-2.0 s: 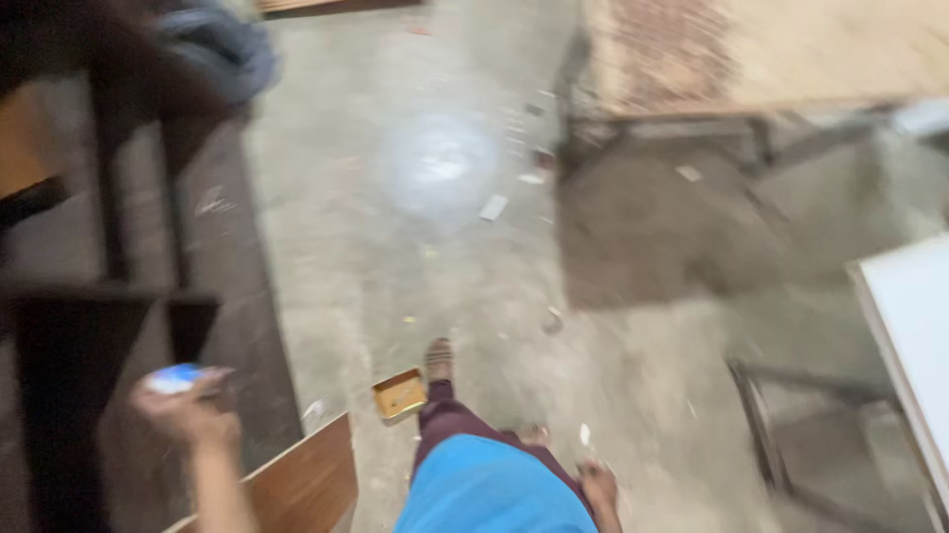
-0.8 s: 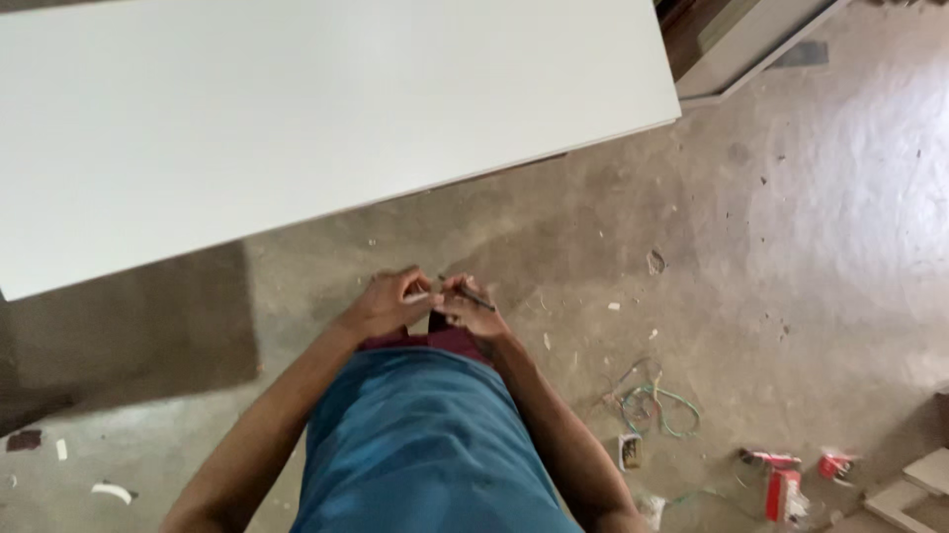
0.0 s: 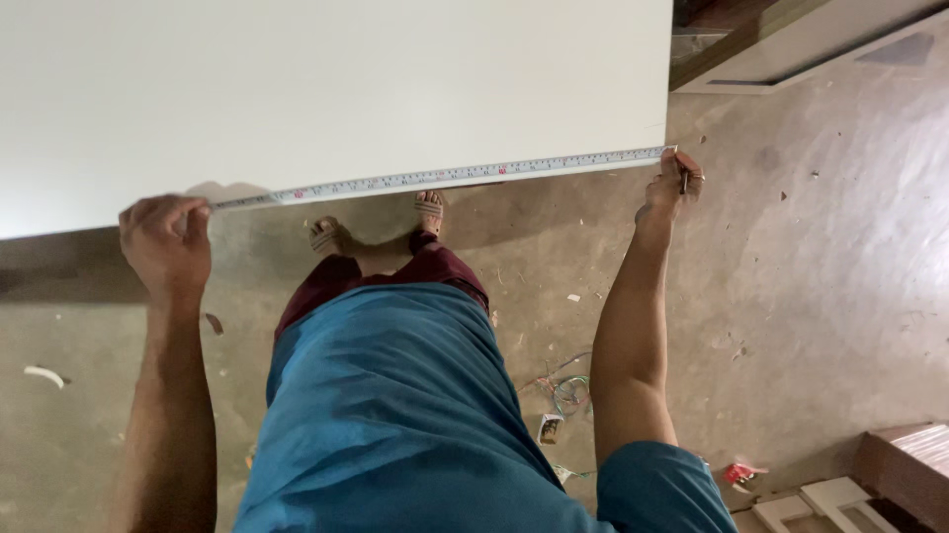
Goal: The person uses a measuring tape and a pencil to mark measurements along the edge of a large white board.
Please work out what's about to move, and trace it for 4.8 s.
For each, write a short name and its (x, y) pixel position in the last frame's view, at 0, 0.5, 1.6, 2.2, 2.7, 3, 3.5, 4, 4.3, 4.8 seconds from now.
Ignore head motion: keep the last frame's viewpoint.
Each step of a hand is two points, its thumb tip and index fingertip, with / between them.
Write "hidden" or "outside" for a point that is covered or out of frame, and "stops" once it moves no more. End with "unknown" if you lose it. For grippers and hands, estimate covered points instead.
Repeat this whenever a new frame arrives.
blue measuring tape: (430, 176) (396, 176) (408, 169) (407, 165) (407, 160) (406, 161) (393, 156) (369, 159) (357, 167) (403, 175)
black and silver pencil: (684, 181) (638, 192) (572, 210) (566, 214) (557, 207) (559, 209) (452, 198) (419, 193) (413, 195) (444, 201)
left hand: (201, 210)/(204, 210) (181, 214)/(177, 207) (186, 198)/(185, 197) (186, 197)/(184, 190) (182, 190)/(181, 186) (180, 190)/(180, 186) (177, 174)/(174, 170) (170, 176)/(167, 171) (208, 176)/(190, 160) (208, 186)/(203, 178)
right hand: (671, 150)/(678, 155) (626, 163)/(625, 149) (553, 184)/(549, 174) (550, 187)/(545, 178) (538, 182)/(533, 178) (539, 183)/(535, 176) (422, 178)/(419, 172) (387, 179)/(379, 169) (383, 178)/(372, 170) (414, 190)/(402, 183)

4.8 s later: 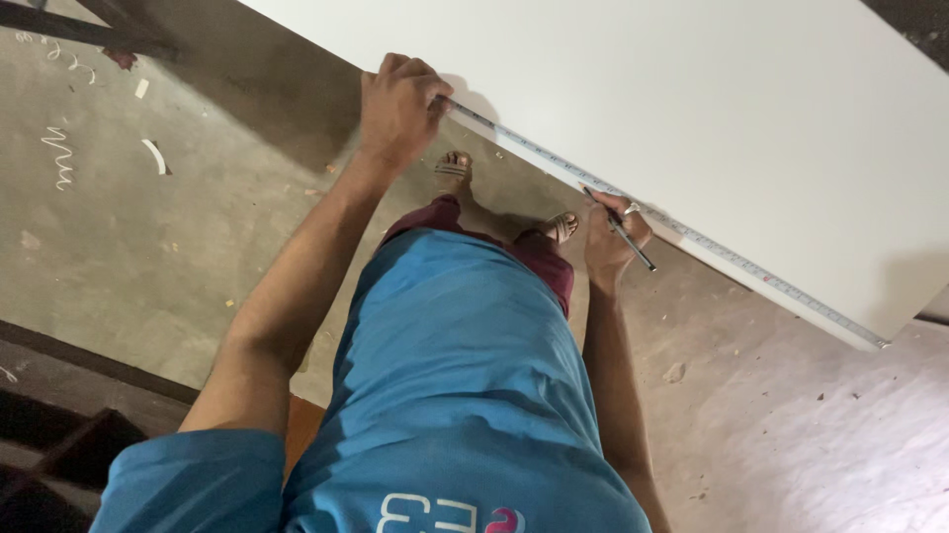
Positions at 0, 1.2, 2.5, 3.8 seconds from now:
blue measuring tape: (608, 190) (579, 189) (592, 190) (576, 197)
black and silver pencil: (620, 230) (629, 239) (637, 240) (544, 254)
left hand: (445, 103)/(446, 95) (403, 80)/(405, 80) (405, 80)/(407, 80) (355, 106)/(355, 91)
right hand: (599, 206)/(594, 194) (610, 217)/(601, 210) (618, 214)/(607, 209) (529, 230)/(537, 229)

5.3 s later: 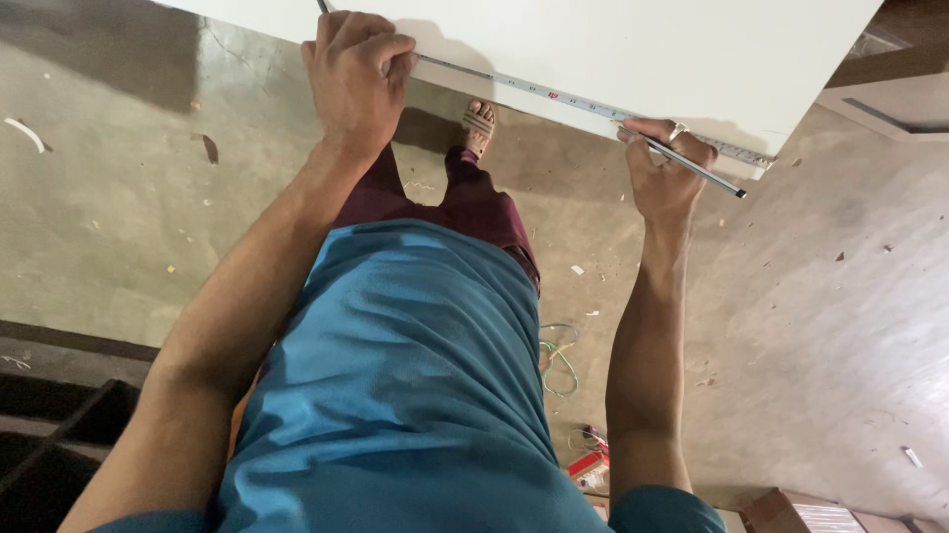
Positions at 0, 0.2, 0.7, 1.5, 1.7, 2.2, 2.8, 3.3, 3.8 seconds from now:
blue measuring tape: (571, 101) (569, 98) (571, 94) (568, 86) (568, 88) (570, 89) (571, 92) (552, 95) (563, 99)
black and silver pencil: (681, 160) (680, 160) (676, 155) (680, 147) (673, 146) (667, 143) (689, 148) (667, 158) (648, 151)
left hand: (404, 55)/(408, 46) (404, 52)/(408, 46) (406, 49)/(405, 41) (405, 40)/(399, 40) (405, 41)/(400, 42) (407, 37)/(400, 38) (411, 43)/(407, 35) (351, 17)/outside (325, 18)/(311, 5)
right hand: (638, 134)/(629, 120) (636, 136)/(629, 121) (638, 130)/(628, 114) (638, 127)/(628, 111) (631, 126)/(624, 110) (623, 120)/(618, 106) (649, 121)/(643, 106) (625, 130)/(622, 123) (615, 127)/(603, 115)

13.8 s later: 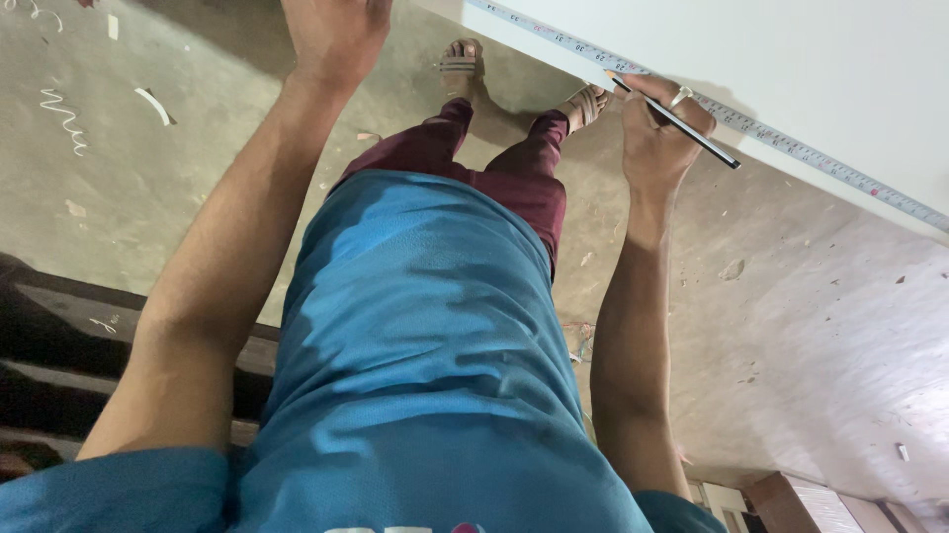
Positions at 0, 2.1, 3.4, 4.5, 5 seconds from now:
blue measuring tape: hidden (695, 119) (550, 32) (566, 22) (559, 38)
black and silver pencil: (675, 120) (744, 245) (721, 121) (725, 108) (796, 116)
right hand: (635, 95)/(629, 75) (742, 208)/(753, 186) (690, 92)/(700, 80) (690, 82)/(704, 67) (764, 68)/(793, 55)

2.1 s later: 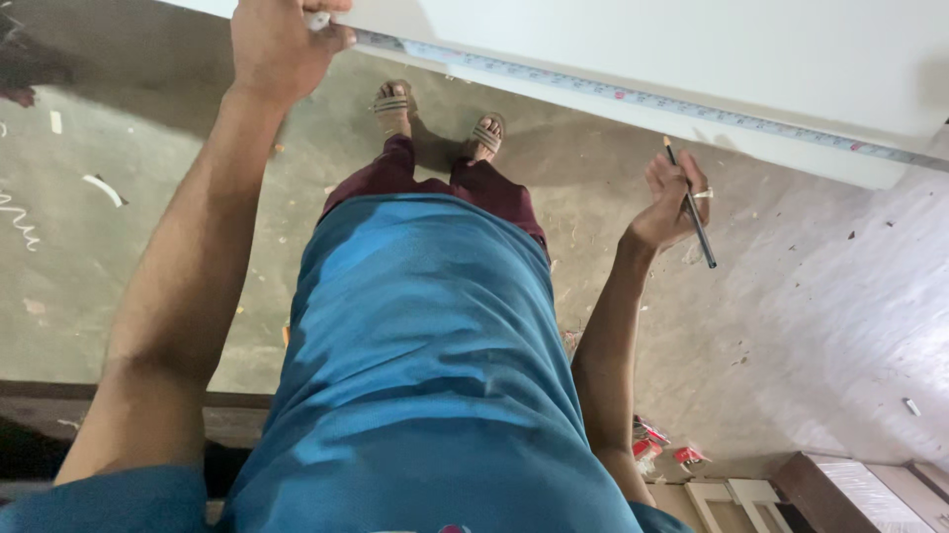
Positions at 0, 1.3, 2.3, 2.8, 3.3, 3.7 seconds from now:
blue measuring tape: (620, 95) (477, 41) (491, 32) (483, 39) (351, 37) (392, 44)
black and silver pencil: (691, 204) (644, 94) (645, 83) (702, 74) (481, 93) (526, 109)
right hand: (681, 170)/(686, 150) (612, 74)/(618, 61) (610, 65)/(619, 50) (666, 38)/(688, 24) (428, 95)/(450, 59) (483, 102)/(509, 75)

